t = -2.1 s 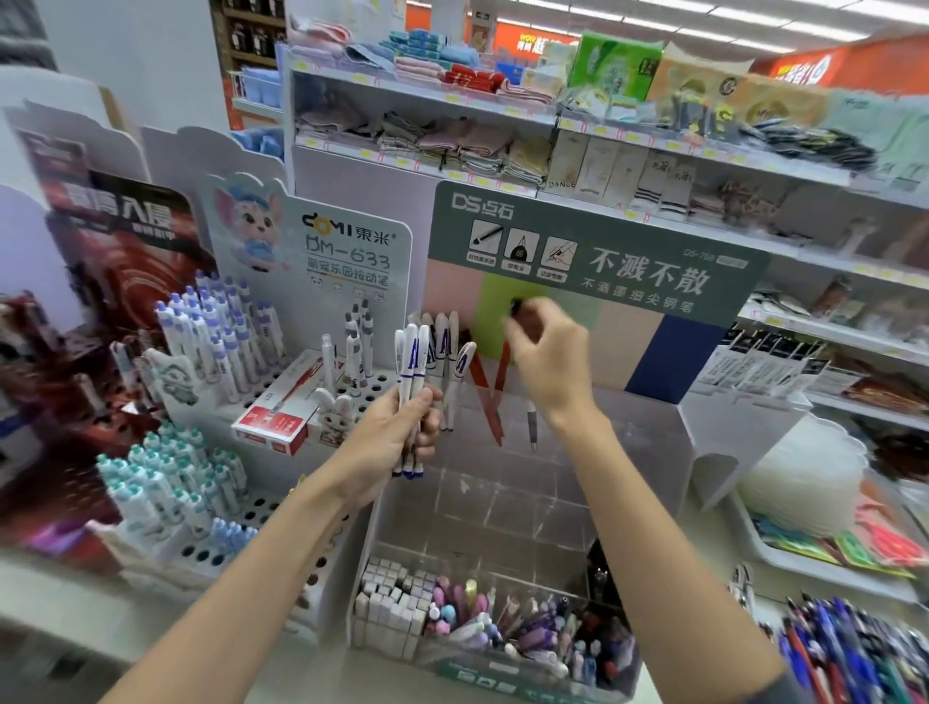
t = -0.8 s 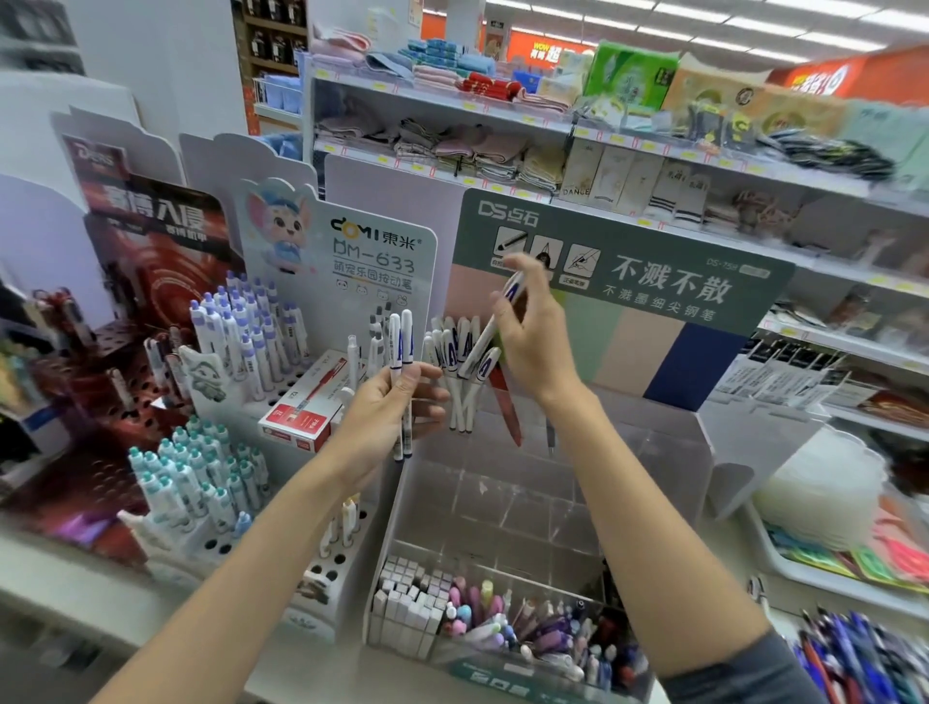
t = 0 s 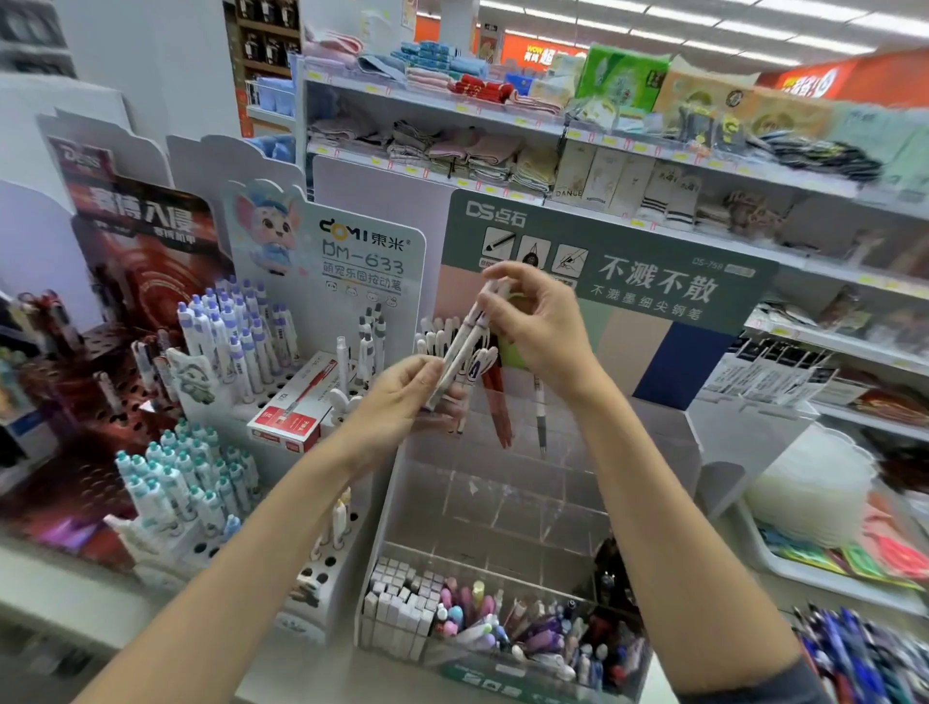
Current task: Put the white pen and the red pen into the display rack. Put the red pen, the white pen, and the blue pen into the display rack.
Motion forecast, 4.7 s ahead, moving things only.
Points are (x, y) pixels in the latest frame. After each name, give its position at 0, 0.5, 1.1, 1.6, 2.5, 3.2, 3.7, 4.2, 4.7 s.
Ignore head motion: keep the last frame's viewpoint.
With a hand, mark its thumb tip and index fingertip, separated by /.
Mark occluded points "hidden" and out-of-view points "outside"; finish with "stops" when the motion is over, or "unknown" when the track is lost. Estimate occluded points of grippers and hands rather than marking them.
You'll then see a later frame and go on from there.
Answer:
white pens with blue clips: (464, 345) (463, 358) (465, 379) hidden hidden hidden hidden hidden hidden
red pens with black caps: (425, 453) (418, 442) (773, 678) (773, 678) outside (781, 701) (775, 685) (740, 655) (731, 630)
white pen with blue clip: hidden hidden hidden hidden (772, 610) (772, 610) (770, 609) (757, 601) (750, 593)
left hand: (442, 360)/(458, 375) (399, 366)/(426, 387) (539, 450)/(556, 466) (775, 681)/(795, 691) (798, 657)/(713, 606) (786, 691)/(720, 638) (777, 665)/(748, 675) (737, 642)/(727, 648) (734, 612)/(718, 624)
right hand: (482, 300)/(484, 281) (473, 321)/(470, 299) (639, 425)/(637, 410) outside/(893, 691) (885, 659)/(863, 644) (880, 662)/(859, 648) (871, 660)/(850, 649) (861, 658)/(842, 649) (856, 657)/(836, 646)

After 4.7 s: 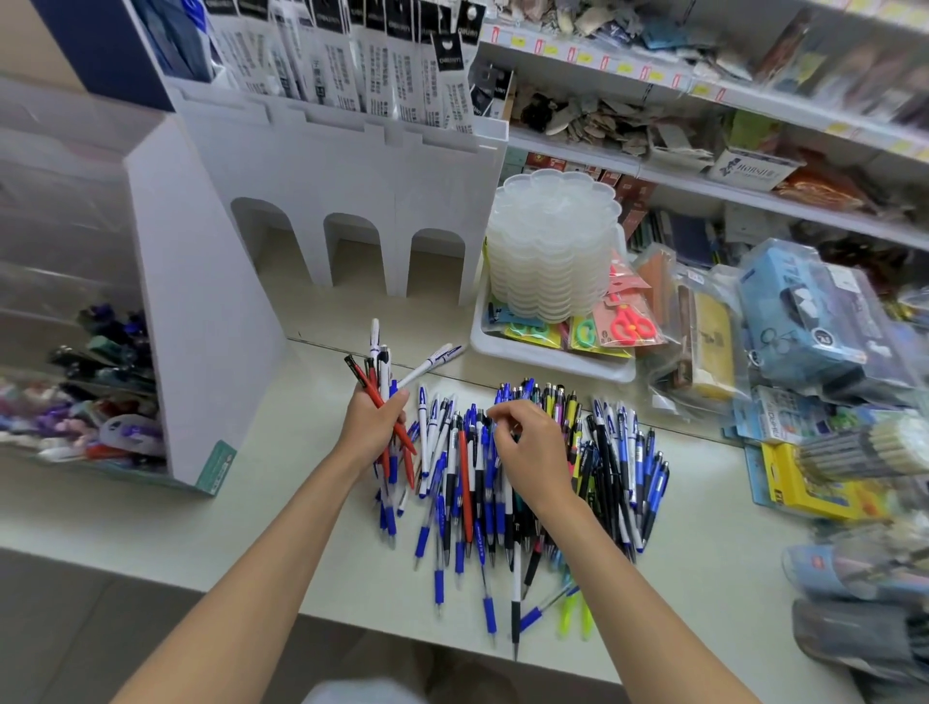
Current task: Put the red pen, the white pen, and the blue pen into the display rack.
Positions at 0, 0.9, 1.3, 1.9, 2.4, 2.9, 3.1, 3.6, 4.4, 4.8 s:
red pens with black caps: (382, 406) (390, 355) (376, 329) (388, 322) (399, 322) (397, 310) (401, 328) (361, 326) outside outside
blue ballpoint pen: hidden hidden hidden (468, 295) (426, 313) (431, 317) (424, 324) hidden hidden outside
white pens with blue clips: (377, 370) (390, 295) (382, 280) (390, 292) (385, 278) (365, 251) (381, 254) (403, 261) (44, 253) outside
red pen with black cap: (386, 457) (329, 445) stops
left hand: (403, 390)/(396, 402) (415, 297)/(417, 313) (410, 288)/(401, 288) (404, 281)/(417, 303) (415, 282)/(453, 299) (438, 281)/(423, 270) (445, 300)/(435, 289) (431, 344)/(435, 334) (132, 516)/(168, 477) outside
right hand: (500, 422)/(486, 414) (412, 342)/(409, 313) (423, 365)/(453, 316) (479, 319)/(468, 293) (445, 320)/(442, 287) (528, 336)/(515, 329) (475, 337)/(416, 332) (398, 227)/(486, 183) (37, 369)/(24, 311) outside

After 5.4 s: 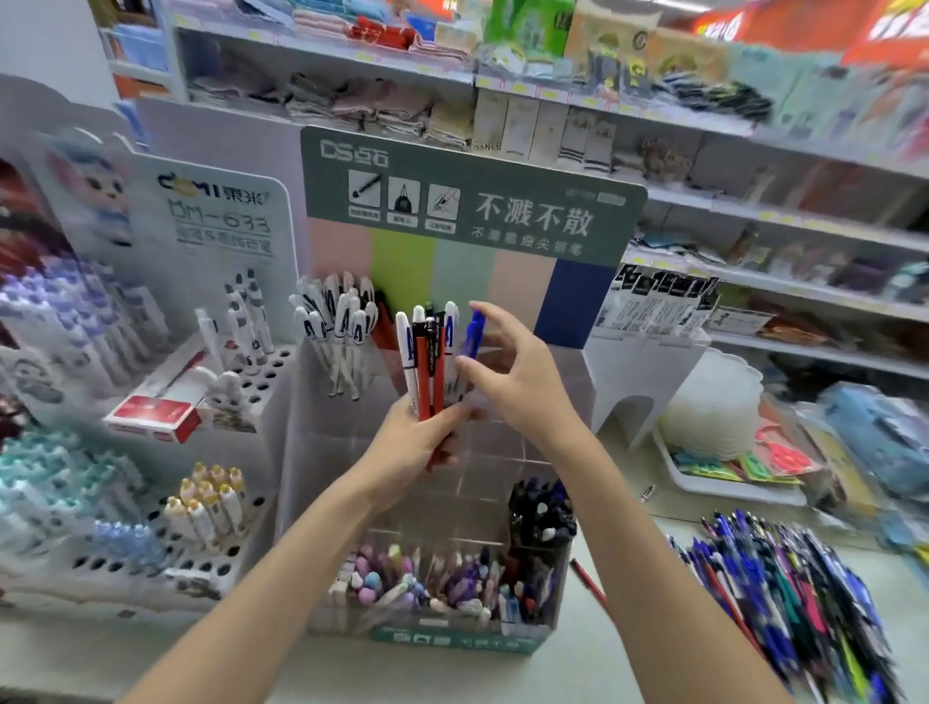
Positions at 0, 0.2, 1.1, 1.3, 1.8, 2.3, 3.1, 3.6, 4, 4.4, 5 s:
red pens with black caps: (430, 389) (420, 368) (402, 359) (410, 360) (455, 350) (484, 286) (389, 360) stops
blue ballpoint pen: (467, 360) (485, 335) (489, 357) stops
white pens with blue clips: (446, 363) (438, 344) (419, 339) (427, 338) (425, 345) (365, 314) (322, 321) (397, 325) (404, 343) (410, 340) (414, 269)
black and white pen: hidden hidden hidden hidden hidden (364, 302) (250, 314) (353, 327) (319, 320) (284, 312) (229, 299)
blue retractable pen: hidden hidden hidden hidden hidden (372, 303) (303, 327) (369, 326) (342, 319) (313, 311) (269, 300)
white pen with blue clip: (408, 366) (396, 351) (385, 348) (392, 346) (416, 345) (350, 315) (278, 334) (345, 330) (375, 335) (358, 333) (231, 308)
left hand: (468, 402)/(474, 398) (461, 384)/(465, 366) (432, 373)/(448, 382) (445, 378)/(451, 387) (464, 369)/(456, 391) (399, 334)/(410, 352) (329, 344)/(358, 367) (391, 346)/(410, 373) (415, 359)/(431, 387) (415, 370)/(434, 371) (294, 326)/(313, 328)
right hand: (455, 360)/(470, 303) (478, 336)/(495, 287) (497, 338)/(500, 290) (473, 316)/(481, 281) (450, 334)/(471, 302) (504, 261)/(531, 235) (400, 309)/(398, 250) (393, 312)/(399, 265) (396, 322)/(390, 261) (404, 317)/(419, 291) (442, 233)/(455, 191)

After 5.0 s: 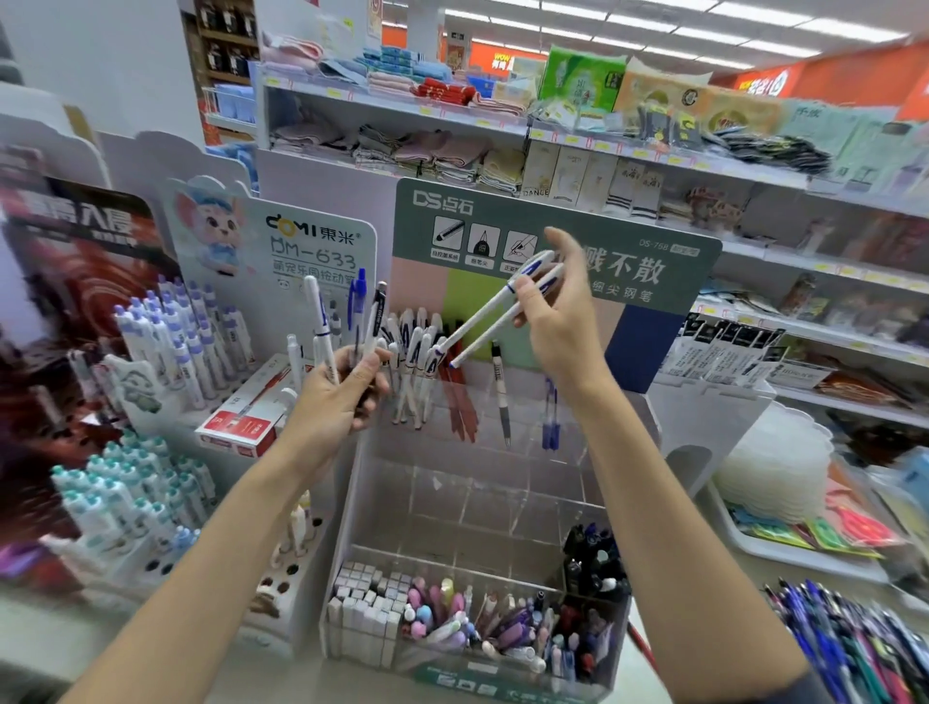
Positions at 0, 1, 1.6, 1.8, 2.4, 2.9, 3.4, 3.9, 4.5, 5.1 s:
white pens with blue clips: (496, 309) (415, 371) hidden hidden hidden hidden hidden hidden hidden hidden
black and white pen: (370, 334) (373, 344) (447, 350) (536, 318) (509, 390) stops
blue retractable pen: (357, 331) (358, 340) (436, 335) (436, 346) (435, 355) (581, 388) (572, 393) (564, 399) stops
white pen with blue clip: (324, 337) (317, 348) (411, 334) (414, 341) (402, 349) (490, 369) (477, 301) (424, 376) (419, 368) (460, 388)
left hand: (376, 356)/(393, 359) (374, 366)/(391, 372) (446, 346)/(463, 378) (445, 354)/(472, 372) (428, 367)/(445, 387) (485, 372)/(501, 386) (403, 374)/(417, 371) (356, 397)/(381, 397) (355, 409)/(377, 407) (587, 502)/(607, 505)
right hand: (521, 276)/(536, 239) (425, 305)/(429, 269) (452, 327)/(454, 282) (546, 294)/(560, 258) (469, 327)/(482, 277) (580, 354)/(598, 316) (500, 273)/(518, 244) (416, 340)/(418, 317) (424, 326)/(422, 309) (709, 483)/(690, 468)

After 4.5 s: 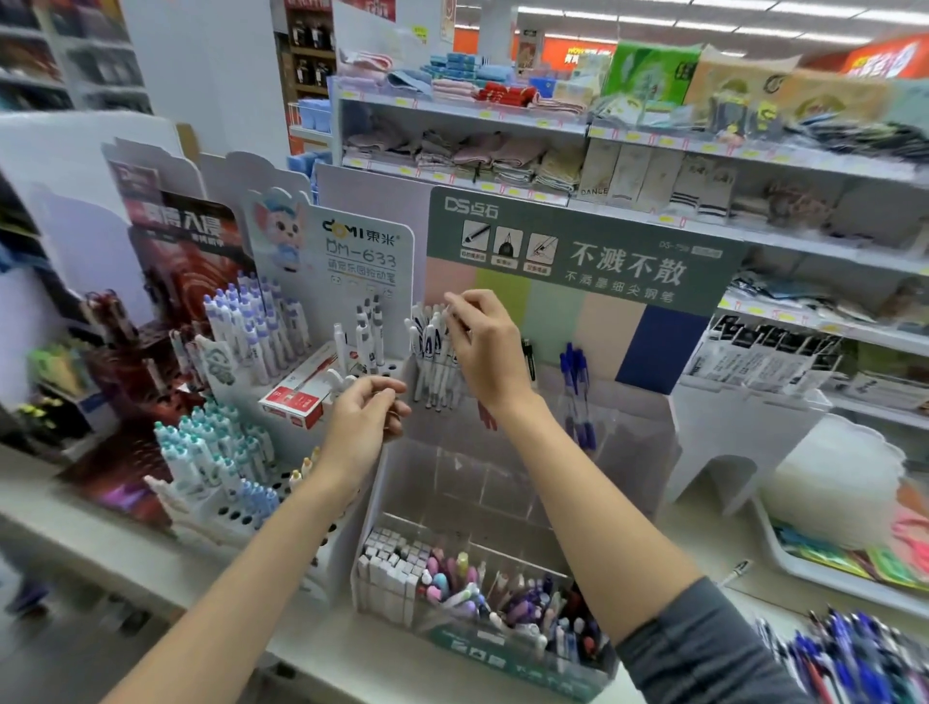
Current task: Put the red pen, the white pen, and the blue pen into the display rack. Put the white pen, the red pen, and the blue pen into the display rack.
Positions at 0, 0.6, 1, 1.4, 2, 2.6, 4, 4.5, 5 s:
white pen with blue clip: (441, 357) (475, 376) hidden hidden hidden hidden hidden hidden hidden
red pen with black cap: (674, 674) (674, 674) (674, 674) (699, 665) (736, 651) (745, 652) (806, 567) (807, 569) (894, 682)
bunch of assorted pens: hidden hidden (760, 677) (760, 677) (769, 677) (784, 696) (803, 546) (826, 558) (902, 649)
left hand: (386, 390)/(405, 389) (595, 492)/(615, 497) (694, 665)/(684, 660) (737, 661)/(700, 628) (791, 687)/(722, 634) outside/(730, 626) (833, 553)/(797, 541) (850, 588)/(862, 614) outside
right hand: (450, 320)/(450, 304) (722, 485)/(703, 469) outside (907, 674)/(876, 661) (917, 683)/(888, 674) (908, 691)/(884, 685) (873, 636)/(833, 632) (901, 567)/(826, 559) (864, 581)/(856, 512)

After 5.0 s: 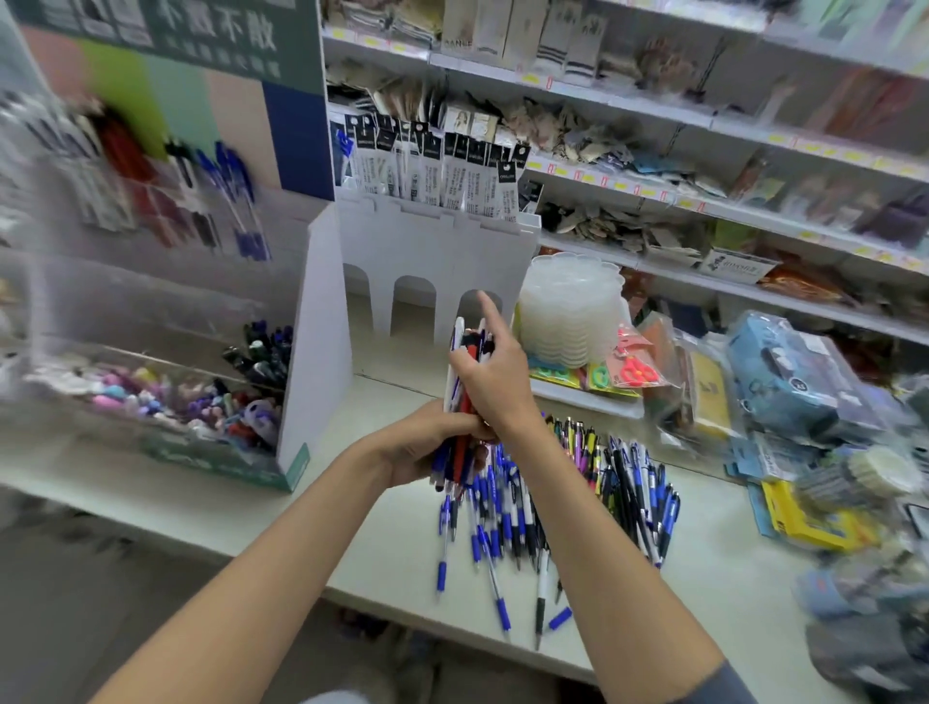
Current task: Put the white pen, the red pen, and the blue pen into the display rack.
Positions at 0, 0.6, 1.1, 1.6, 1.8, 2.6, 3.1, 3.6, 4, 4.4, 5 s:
red pen with black cap: (464, 428) (290, 295) (120, 216) (76, 186) (76, 189) (55, 213) (34, 196) outside outside outside outside
bunch of assorted pens: (464, 399) (278, 293) (110, 204) (66, 170) (65, 171) (56, 202) (36, 189) outside outside outside outside
white pens with blue clips: hidden hidden hidden (110, 149) (110, 153) (65, 141) (71, 109) (72, 54) (54, 98) (75, 63) (27, 65)
left hand: (493, 439)/(494, 437) (340, 332)/(340, 306) (155, 240)/(174, 249) (102, 211)/(119, 215) (101, 217)/(99, 223) (69, 250)/(61, 251) (47, 234)/(48, 241) (7, 211)/(18, 227) outside outside outside
right hand: (456, 352)/(471, 298) (369, 309)/(304, 308) (138, 165)/(149, 138) (94, 143)/(127, 91) (81, 132)/(119, 91) (57, 109)/(41, 91) (65, 82)/(73, 64) (71, 12)/outside (51, 67)/(50, 26) (68, 19)/outside (5, 33)/outside

